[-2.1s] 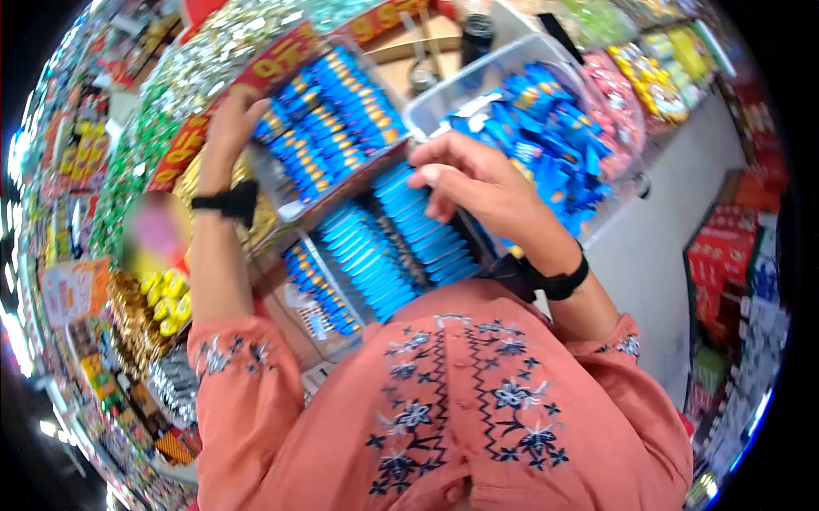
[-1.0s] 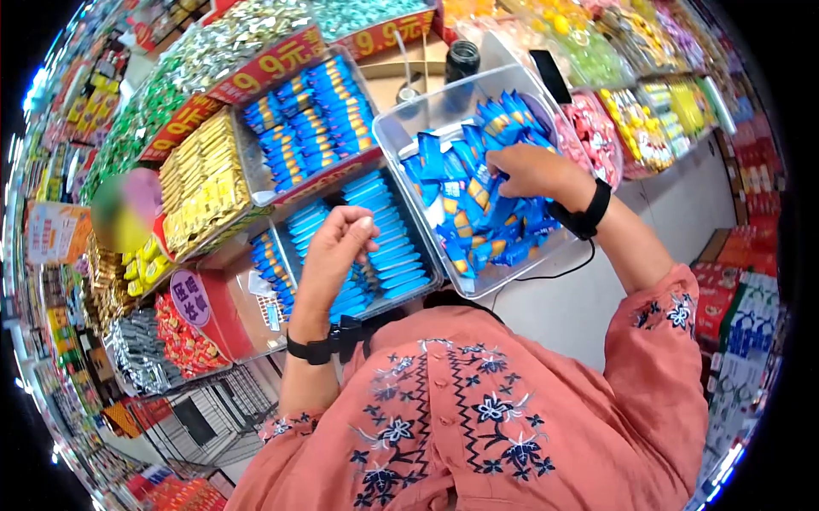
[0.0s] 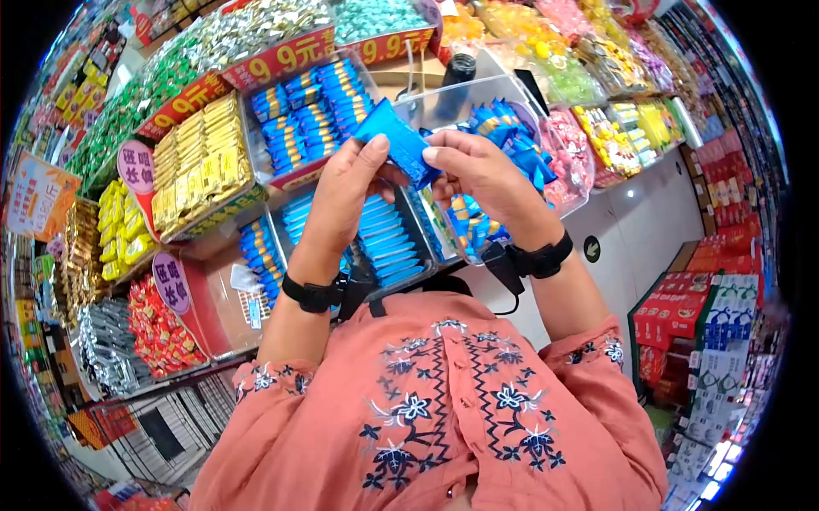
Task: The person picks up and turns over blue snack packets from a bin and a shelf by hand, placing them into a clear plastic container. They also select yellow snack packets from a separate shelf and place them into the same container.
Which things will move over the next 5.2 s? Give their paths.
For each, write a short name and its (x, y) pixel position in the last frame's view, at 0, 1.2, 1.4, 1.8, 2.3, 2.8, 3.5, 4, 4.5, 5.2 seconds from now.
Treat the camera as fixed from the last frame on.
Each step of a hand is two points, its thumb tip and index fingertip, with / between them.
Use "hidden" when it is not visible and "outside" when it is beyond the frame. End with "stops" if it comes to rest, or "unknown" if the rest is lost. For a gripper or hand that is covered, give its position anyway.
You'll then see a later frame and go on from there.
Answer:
blue cracker packet: (397, 143) (386, 148) (374, 142) (361, 120) (307, 81) (311, 80) hidden hidden hidden hidden
left hand: (381, 140)/(396, 151) (363, 153)/(373, 145) (356, 147)/(363, 145) (348, 120)/(354, 112) (301, 100)/(299, 89) (306, 93)/(307, 84) (309, 93)/(311, 88) (295, 101)/(288, 89) (296, 102)/(292, 86) (299, 97)/(296, 85)
right hand: (429, 149)/(420, 157) (420, 141)/(413, 122) (407, 146)/(404, 135) (397, 151)/(392, 150) (437, 136)/(427, 134) (434, 133)/(426, 134) (442, 145)/(430, 148) (447, 148)/(435, 150) (449, 147)/(438, 151) (440, 142)/(431, 149)

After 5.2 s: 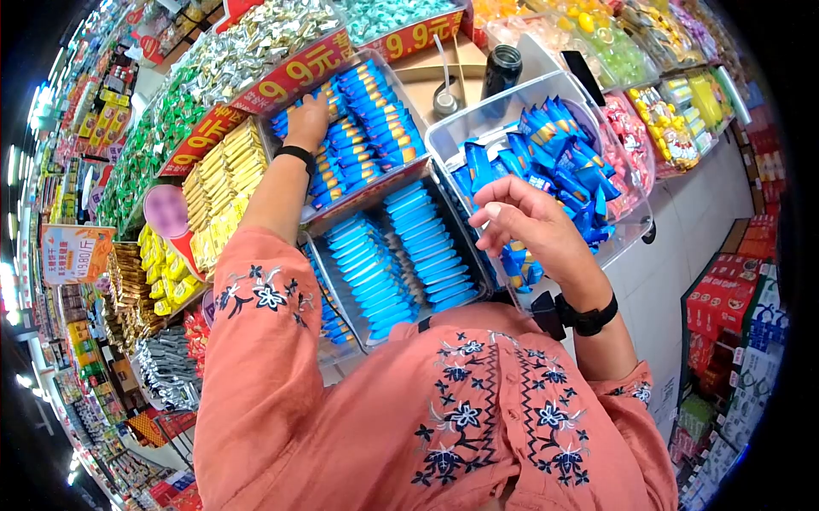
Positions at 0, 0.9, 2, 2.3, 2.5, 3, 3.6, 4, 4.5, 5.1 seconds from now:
blue cracker packet: hidden hidden (551, 137) (555, 153) (527, 166) (465, 218) (448, 220) (448, 213) (449, 207) (327, 114)
left hand: (323, 112)/(318, 100) (309, 97)/(295, 91) (441, 216)/(451, 213) (440, 213)/(451, 209) (465, 203)/(478, 195) (442, 219)/(446, 213) (414, 221)/(429, 210) (407, 215)/(429, 206) (421, 208)/(406, 170) (324, 126)/(311, 118)
right hand: (491, 202)/(480, 202) (526, 203)/(511, 199) (563, 136)/(565, 134) (566, 142)/(572, 149) (573, 173)/(572, 176) (496, 246)/(492, 241) (485, 220)/(474, 214) (487, 208)/(472, 205) (479, 202)/(469, 199) (479, 162)/(468, 158)

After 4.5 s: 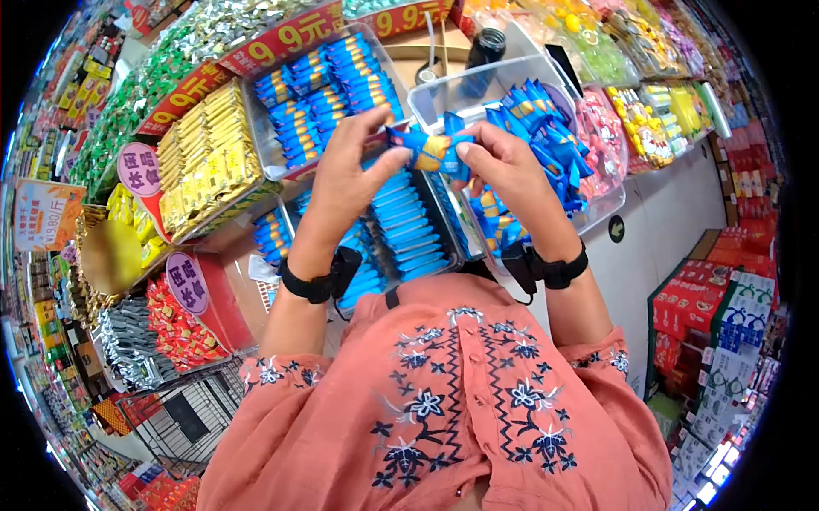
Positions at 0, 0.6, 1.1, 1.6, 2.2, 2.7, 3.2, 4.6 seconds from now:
blue cracker packet: (430, 152) (313, 76) (316, 77) (317, 75) (323, 70) hidden hidden hidden
blue cracker packet: hidden hidden hidden hidden hidden hidden (579, 171) (473, 155)
left hand: (403, 150)/(391, 115) (309, 87)/(297, 79) (307, 91)/(306, 79) (307, 87)/(306, 81) (314, 78)/(319, 70) (334, 39)/(324, 32) (467, 166)/(466, 165) (441, 142)/(439, 105)
right hand: (460, 147)/(450, 147) (462, 112)/(450, 111) (451, 119)/(441, 119) (447, 125)/(439, 127) (458, 134)/(449, 134) (579, 111)/(563, 105) (583, 174)/(591, 175) (528, 168)/(519, 144)

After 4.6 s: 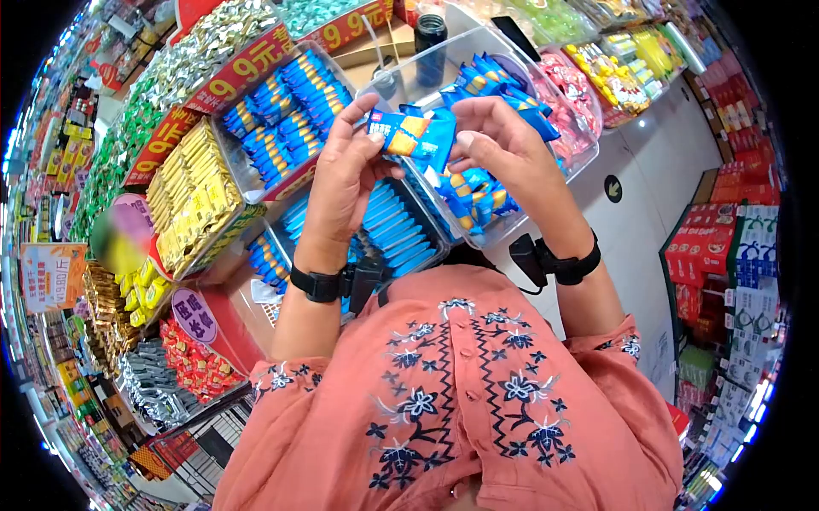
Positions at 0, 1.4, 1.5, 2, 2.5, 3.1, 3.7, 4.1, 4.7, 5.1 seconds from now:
blue cracker packet: (411, 135) (300, 111) (275, 103) (274, 111) (278, 106) hidden hidden hidden hidden hidden
blue cracker packet: hidden hidden hidden hidden hidden hidden (538, 124) (447, 117) (378, 125) (356, 135)
left hand: (377, 132)/(374, 98) (302, 121)/(298, 111) (280, 111)/(273, 104) (275, 121)/(265, 112) (276, 115)/(274, 100) (280, 104)/(276, 98) (393, 127)/(395, 120) (408, 112)/(442, 126) (363, 125)/(373, 113) (329, 140)/(328, 116)
right hand: (463, 133)/(454, 114) (380, 102)/(375, 102) (381, 100)/(377, 100) (380, 103)/(375, 108) unknown

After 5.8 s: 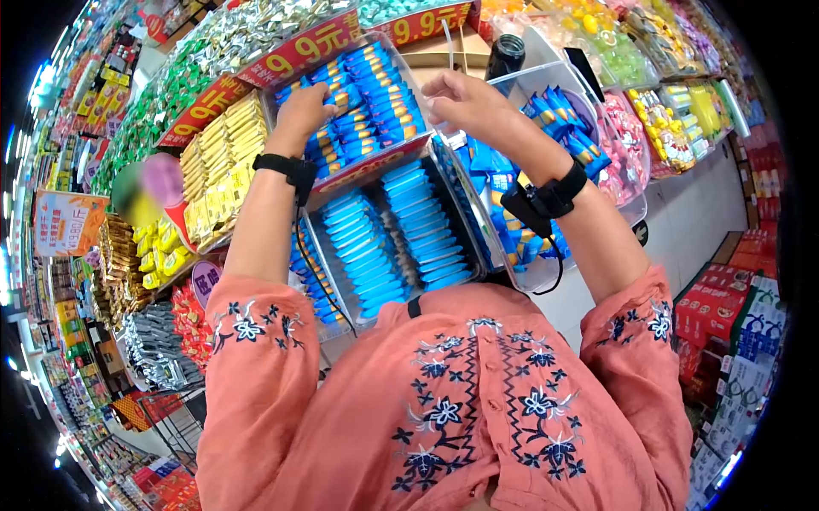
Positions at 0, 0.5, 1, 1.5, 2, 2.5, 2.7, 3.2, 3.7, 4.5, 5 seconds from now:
blue cracker packet: (338, 98) (346, 100) (347, 103) (350, 123) stops
blue cracker packet: hidden hidden hidden hidden hidden (491, 143) (492, 133) (476, 166) (442, 165) (391, 60) (346, 74)
left hand: (333, 108)/(325, 94) (336, 110)/(334, 97) (338, 110)/(339, 97) (344, 81)/(330, 71) (364, 111)/(355, 106) (393, 174)/(390, 172) (392, 176)/(394, 172) (423, 155)/(441, 146) (396, 166)/(405, 148) (337, 67)/(339, 73) (334, 83)/(332, 82)
right hand: (428, 101)/(425, 95) (435, 105)/(429, 104) (444, 102)/(437, 103) (489, 123)/(491, 120) (467, 155)/(488, 147) (483, 146)/(495, 144) (516, 126)/(510, 132) (505, 163)/(482, 147) (486, 148)/(465, 143) (419, 57)/(408, 45) (362, 83)/(371, 77)

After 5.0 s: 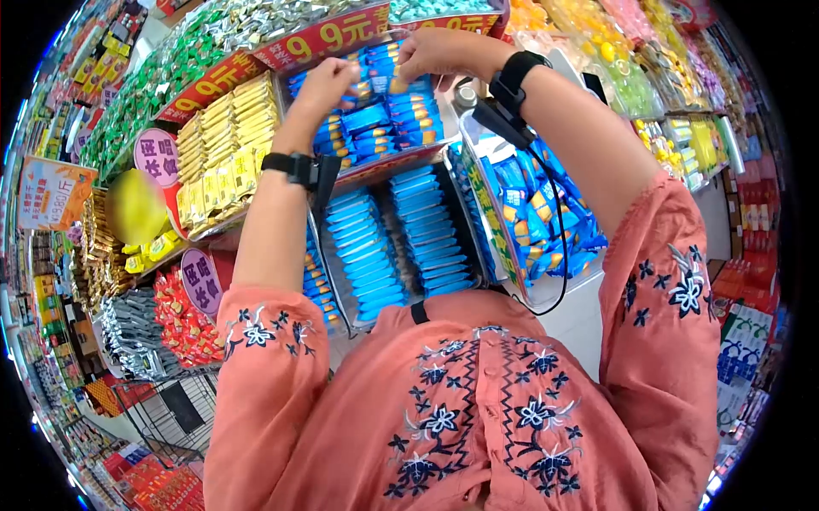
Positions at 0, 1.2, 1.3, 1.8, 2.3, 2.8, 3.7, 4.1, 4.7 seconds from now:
blue cracker packet: (366, 118) (356, 104) (354, 104) (349, 109) hidden hidden hidden hidden hidden
left hand: (362, 76)/(358, 74) (347, 104)/(343, 114) (343, 99)/(342, 113) (356, 109)/(342, 114) (342, 112)/(333, 99) (351, 112)/(333, 97) (348, 115)/(336, 101) (386, 71)/(368, 58) (604, 194)/(594, 173)
right hand: (399, 81)/(406, 76) (380, 92)/(376, 89) (376, 97)/(372, 93) (362, 105)/(359, 96) (382, 83)/(383, 82) (399, 96)/(400, 101) (365, 72)/(368, 76) (642, 84)/(579, 58) (668, 199)/(657, 179)

